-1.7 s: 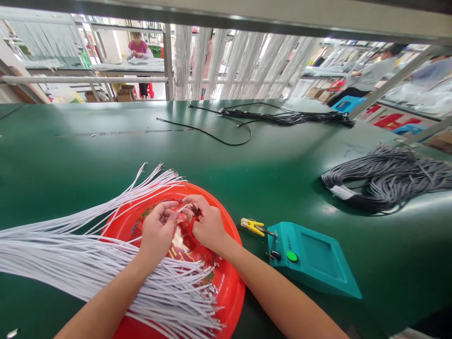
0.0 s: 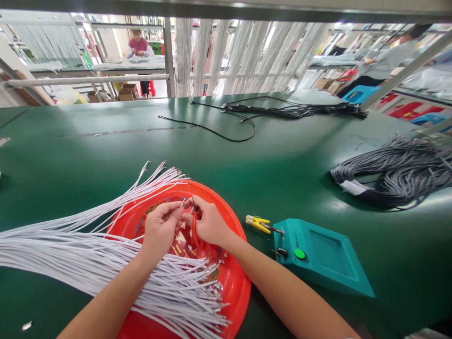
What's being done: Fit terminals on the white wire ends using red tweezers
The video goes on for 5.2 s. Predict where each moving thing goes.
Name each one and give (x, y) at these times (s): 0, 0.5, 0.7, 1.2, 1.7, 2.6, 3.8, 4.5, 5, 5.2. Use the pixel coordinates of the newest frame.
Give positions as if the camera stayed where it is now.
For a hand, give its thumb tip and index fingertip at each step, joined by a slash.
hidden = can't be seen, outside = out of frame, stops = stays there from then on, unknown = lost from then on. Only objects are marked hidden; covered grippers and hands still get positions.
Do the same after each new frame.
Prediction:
red-handled snips (tweezers): (195, 218) (191, 220) (191, 221) (203, 213) (207, 209) (205, 210) (204, 211) (194, 219) stops
left hand: (186, 207)/(184, 205) (186, 211)/(186, 211) (185, 212)/(186, 213) (182, 209)/(183, 211) (184, 211)/(186, 210) (187, 212)/(187, 217) (185, 210)/(184, 210) (184, 209)/(184, 209) (184, 212)/(185, 214) (183, 212)/(184, 215)
right hand: (186, 215)/(188, 212) (188, 219)/(189, 219) (189, 220)/(189, 220) (194, 206)/(194, 201) (189, 204)/(197, 197) (191, 205)/(196, 200) (190, 205)/(195, 201) (185, 219)/(190, 218) (186, 219)/(188, 220) (186, 221)/(189, 222)

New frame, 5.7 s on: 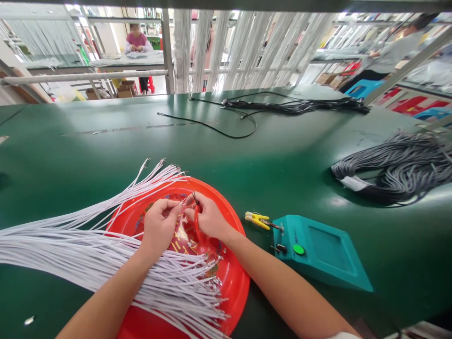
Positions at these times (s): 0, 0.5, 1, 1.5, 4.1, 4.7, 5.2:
left hand: (180, 206)/(179, 207) (184, 208)/(183, 210) (184, 212)/(185, 214) (183, 205)/(181, 206) unknown

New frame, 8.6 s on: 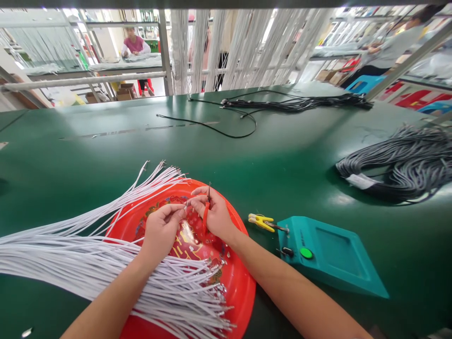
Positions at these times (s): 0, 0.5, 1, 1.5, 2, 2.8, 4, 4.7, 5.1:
red-handled snips (tweezers): (206, 210) (203, 214) (196, 215) (204, 211) (203, 214) (207, 207) (202, 216) (203, 210) (201, 212)
right hand: (194, 202)/(195, 197) (187, 207)/(191, 199) (191, 212)/(187, 209) (188, 212)/(187, 200) (187, 207)/(193, 199) (192, 202)/(197, 199) (189, 207)/(193, 204) (186, 212)/(190, 203) (187, 207)/(191, 203)

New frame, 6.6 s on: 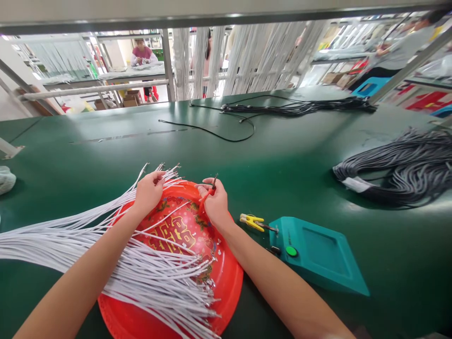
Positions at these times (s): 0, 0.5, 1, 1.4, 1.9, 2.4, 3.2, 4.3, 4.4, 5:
red-handled snips (tweezers): (210, 192) (206, 197) (203, 209) (205, 206) (203, 201) (199, 202) (209, 192) (209, 194) (210, 194) (206, 197)
white cable: (182, 205) (182, 205) (181, 205) (181, 205) (180, 205) (181, 205) (184, 204) (182, 214) (181, 216) (180, 207)
white cable: (162, 176) (178, 189) (187, 201) (181, 205) (177, 197) (178, 197) (168, 183) hidden hidden hidden
left hand: (164, 179)/(166, 175) (179, 191)/(182, 195) unknown
right hand: (200, 186)/(204, 182) (194, 190)/(200, 187) (190, 199)/(195, 195) (187, 207)/(191, 195) (188, 194)/(195, 189) (186, 195)/(193, 190) (198, 185)/(204, 182) (200, 184)/(206, 182) (201, 184)/(207, 182) (195, 188)/(200, 185)

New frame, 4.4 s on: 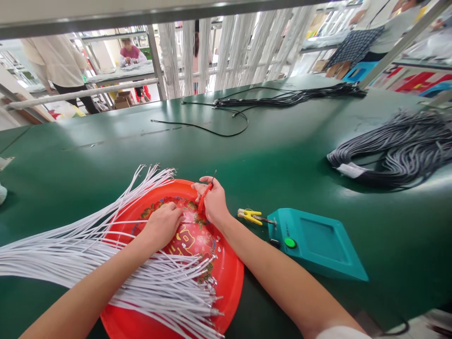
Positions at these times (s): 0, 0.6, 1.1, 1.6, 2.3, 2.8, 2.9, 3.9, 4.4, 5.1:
red-handled snips (tweezers): (206, 192) (202, 196) (195, 207) (188, 214) (185, 219) (188, 220) (190, 216) (187, 213) (188, 210) (188, 217)
white cable: (179, 217) (176, 209) (171, 206) (169, 211) (168, 213) (167, 213) (165, 211) (167, 213) stops
left hand: (183, 217)/(183, 217) (179, 208)/(181, 211) (170, 210)/(172, 211) (170, 215)/(172, 217) (168, 215)/(173, 214) (165, 213)/(171, 209) (164, 212)/(170, 208) (168, 213)/(168, 210) (167, 213)/(166, 208) (172, 213)/(172, 212)
right hand: (196, 183)/(202, 180) (190, 188)/(195, 185) (177, 205)/(183, 199) (173, 209)/(178, 206) (183, 216)/(176, 218) (179, 215)/(177, 208) (180, 208)/(181, 202) (173, 210)/(179, 205) (170, 211)/(175, 202) (178, 210)/(177, 206)

